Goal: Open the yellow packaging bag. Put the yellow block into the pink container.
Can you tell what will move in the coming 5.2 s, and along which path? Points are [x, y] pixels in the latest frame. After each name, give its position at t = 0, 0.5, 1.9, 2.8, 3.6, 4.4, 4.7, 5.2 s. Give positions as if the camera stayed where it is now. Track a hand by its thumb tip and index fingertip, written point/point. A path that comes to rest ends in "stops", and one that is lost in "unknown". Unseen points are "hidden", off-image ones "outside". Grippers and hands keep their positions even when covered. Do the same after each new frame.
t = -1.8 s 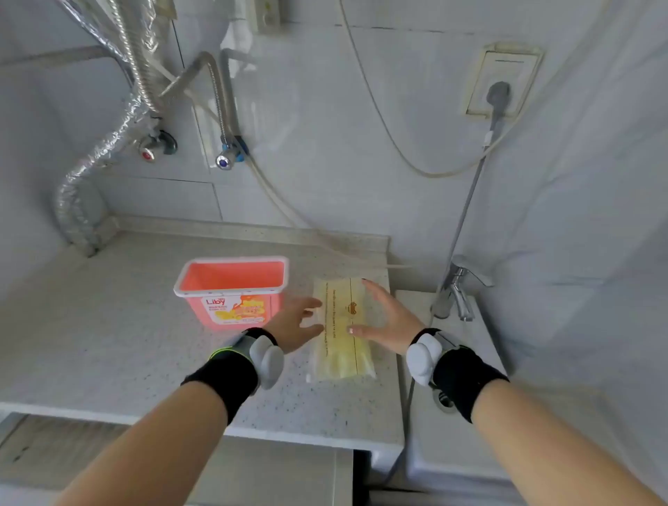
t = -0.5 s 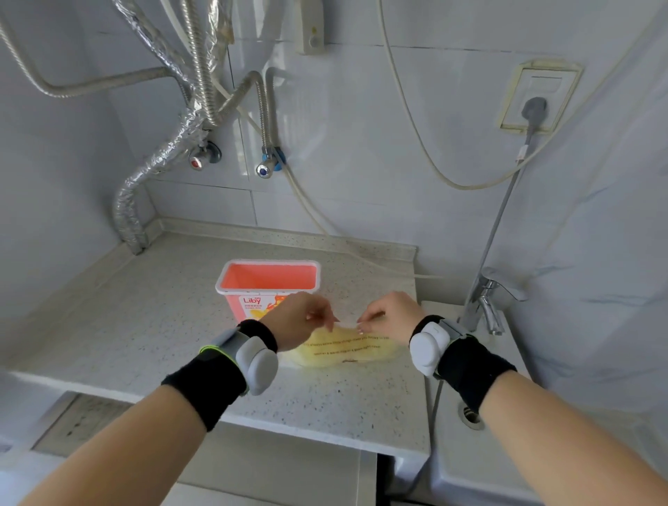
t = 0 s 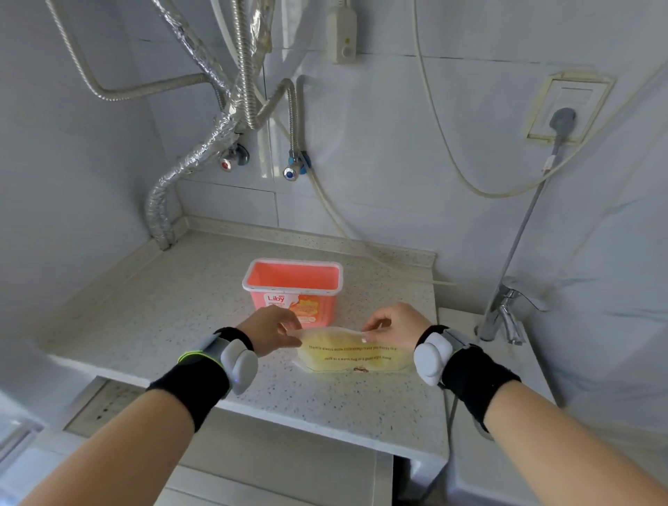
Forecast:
translucent packaging bag of yellow pods: [352, 351] [328, 347] [353, 348] [374, 340] [356, 349] [353, 344] stops
pink plastic container: [293, 291] [293, 291] [293, 291] [293, 291] [293, 291] [321, 299] [331, 298] [330, 298]
yellow block pods: hidden hidden hidden hidden hidden [386, 318] [373, 283] hidden
left hand: [301, 341]/[300, 331] [298, 321]/[291, 325] [321, 320]/[322, 322] [362, 362]/[362, 308] [286, 256]/[289, 256] [309, 296]/[295, 275] [320, 305]/[303, 282] [324, 299]/[303, 279]
right hand: [360, 339]/[361, 334] [319, 330]/[321, 325] [404, 325]/[403, 313] [383, 373]/[364, 316] [368, 359]/[355, 336] [387, 318]/[382, 311] [364, 276]/[374, 276] [355, 282]/[359, 292]

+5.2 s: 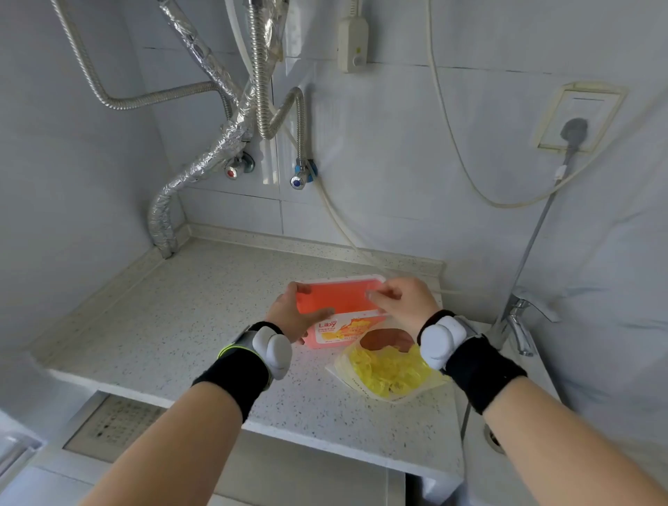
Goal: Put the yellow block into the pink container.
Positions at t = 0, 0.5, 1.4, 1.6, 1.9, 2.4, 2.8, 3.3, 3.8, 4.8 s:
yellow block pods: hidden hidden [363, 355] [363, 348] [378, 341] [370, 284] [349, 286] hidden hidden hidden
right hand: [366, 294]/[370, 304] [359, 367]/[365, 368] [355, 360]/[351, 353] [367, 349]/[361, 343] [390, 340]/[386, 336] [375, 279]/[375, 277] [346, 283]/[351, 281] [358, 293]/[361, 301] [356, 360]/[357, 351] [370, 343]/[370, 339]

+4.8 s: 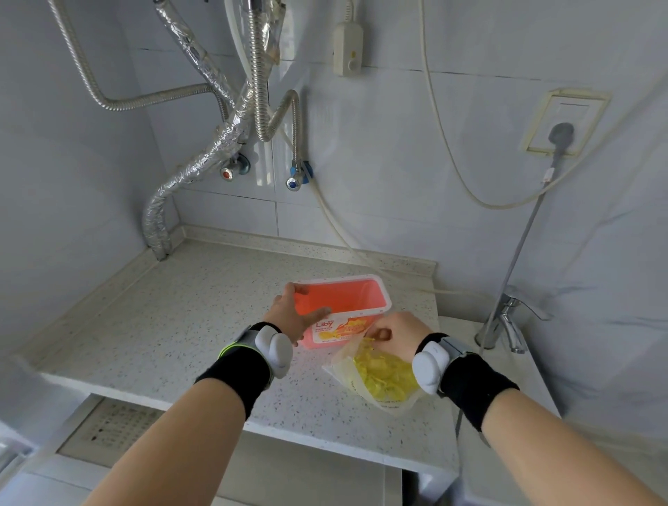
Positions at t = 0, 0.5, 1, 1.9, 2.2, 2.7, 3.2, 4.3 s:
translucent packaging bag of yellow pods: [380, 371] [380, 371] [380, 371] [380, 371] [380, 371] [380, 371] [409, 376] [387, 364]
yellow block pods: hidden [370, 362] [371, 363] [335, 296] hidden hidden hidden hidden
left hand: [329, 308]/[306, 291] [329, 309]/[306, 291] [330, 309]/[306, 291] [327, 309]/[304, 291] [329, 306]/[307, 293] [327, 299]/[303, 296] [306, 300]/[303, 301] [326, 304]/[316, 285]
right hand: [366, 343]/[366, 339] [371, 375]/[355, 353] [372, 376]/[355, 355] [324, 292]/[326, 298] [334, 290]/[336, 288] [395, 369]/[395, 344] [424, 310]/[415, 315] [390, 335]/[387, 327]

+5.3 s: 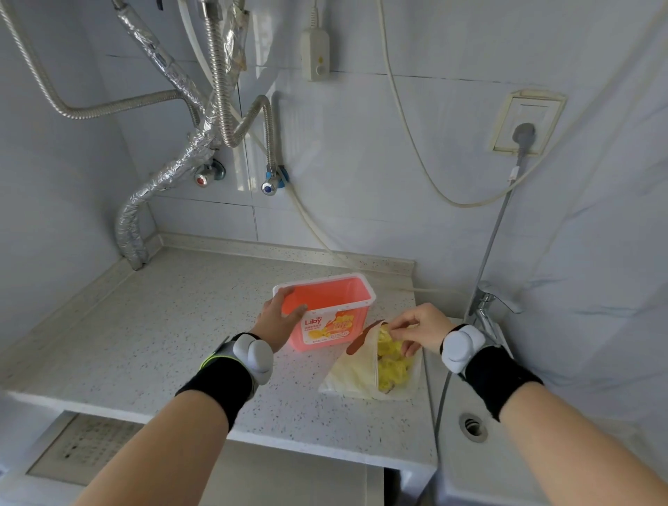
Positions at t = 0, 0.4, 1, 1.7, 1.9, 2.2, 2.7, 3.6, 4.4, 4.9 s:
translucent packaging bag of yellow pods: [376, 362] [376, 362] [376, 362] [389, 361] [386, 363] [376, 365] [351, 374] [328, 376] [351, 369] [348, 368]
yellow block pods: [387, 336] [388, 284] hidden hidden hidden hidden hidden hidden hidden hidden
yellow block pods: hidden hidden hidden hidden hidden hidden hidden [325, 363] [345, 337] [344, 285]
left hand: [306, 306]/[296, 288] [306, 306]/[295, 288] [305, 306]/[298, 294] [367, 363]/[379, 356] [366, 362]/[351, 347] [314, 357]/[334, 347] [316, 365]/[325, 335] [318, 364]/[326, 333] [309, 361]/[323, 334] [309, 365]/[322, 334]
right hand: [391, 337]/[388, 335] [390, 287]/[389, 286] [369, 280]/[375, 294] [412, 344]/[406, 338] [420, 334]/[407, 336] [413, 328]/[410, 335] [383, 350]/[369, 335] [315, 371]/[310, 360] [353, 336]/[345, 324] [346, 290]/[343, 280]

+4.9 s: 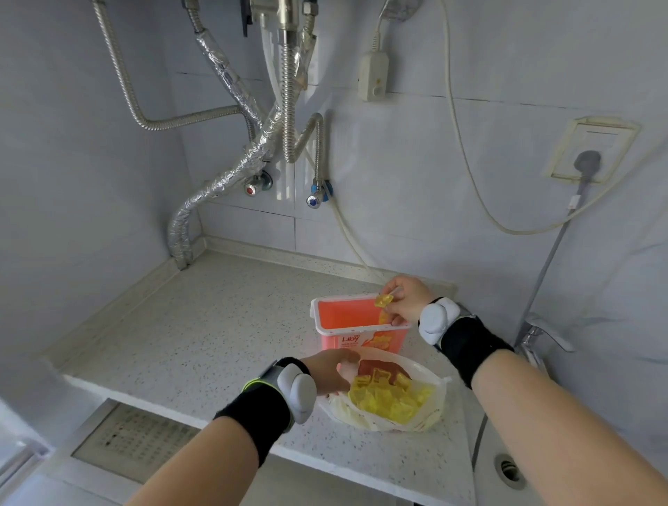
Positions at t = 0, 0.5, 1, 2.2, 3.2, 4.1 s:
translucent packaging bag of yellow pods: [386, 391] [385, 392] [388, 397] [383, 394] [365, 395] [387, 394]
yellow block pods: [385, 304] [356, 293] hidden hidden hidden hidden
yellow block pods: hidden hidden hidden hidden [363, 386] [382, 320]
left hand: [346, 383]/[359, 352] [345, 383]/[358, 353] [355, 374]/[369, 345] [351, 379]/[361, 349] [358, 376]/[369, 345] [361, 375]/[367, 349]
right hand: [387, 309]/[384, 299] [349, 298]/[357, 296] [378, 381]/[369, 376] [337, 317]/[337, 307] [361, 394]/[357, 377] [374, 334]/[382, 310]

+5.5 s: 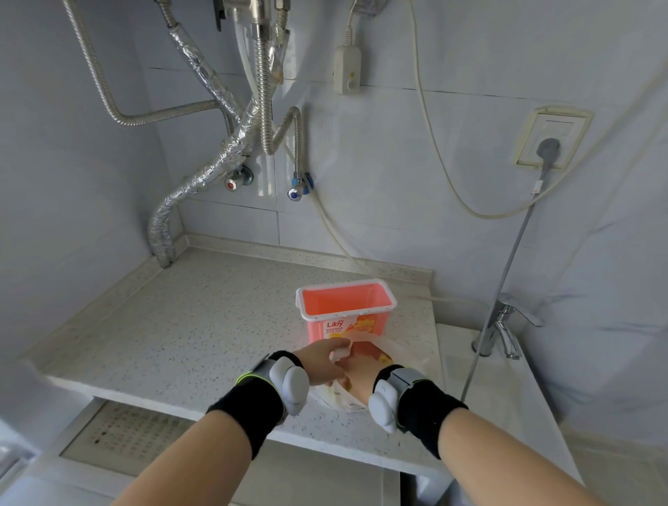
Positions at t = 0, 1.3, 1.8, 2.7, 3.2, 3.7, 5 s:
translucent packaging bag of yellow pods: [353, 373] [369, 374] [351, 373] [370, 380] [367, 377] [370, 373] [385, 351]
yellow block pods: hidden hidden hidden hidden [371, 374] [346, 288] hidden
left hand: [341, 371]/[350, 335] [336, 366]/[347, 338] [345, 362]/[351, 333] [341, 375]/[354, 343] [338, 374]/[351, 344] [339, 367]/[350, 342] [346, 370]/[363, 329]
right hand: [352, 381]/[343, 371] [321, 298]/[324, 299] unknown

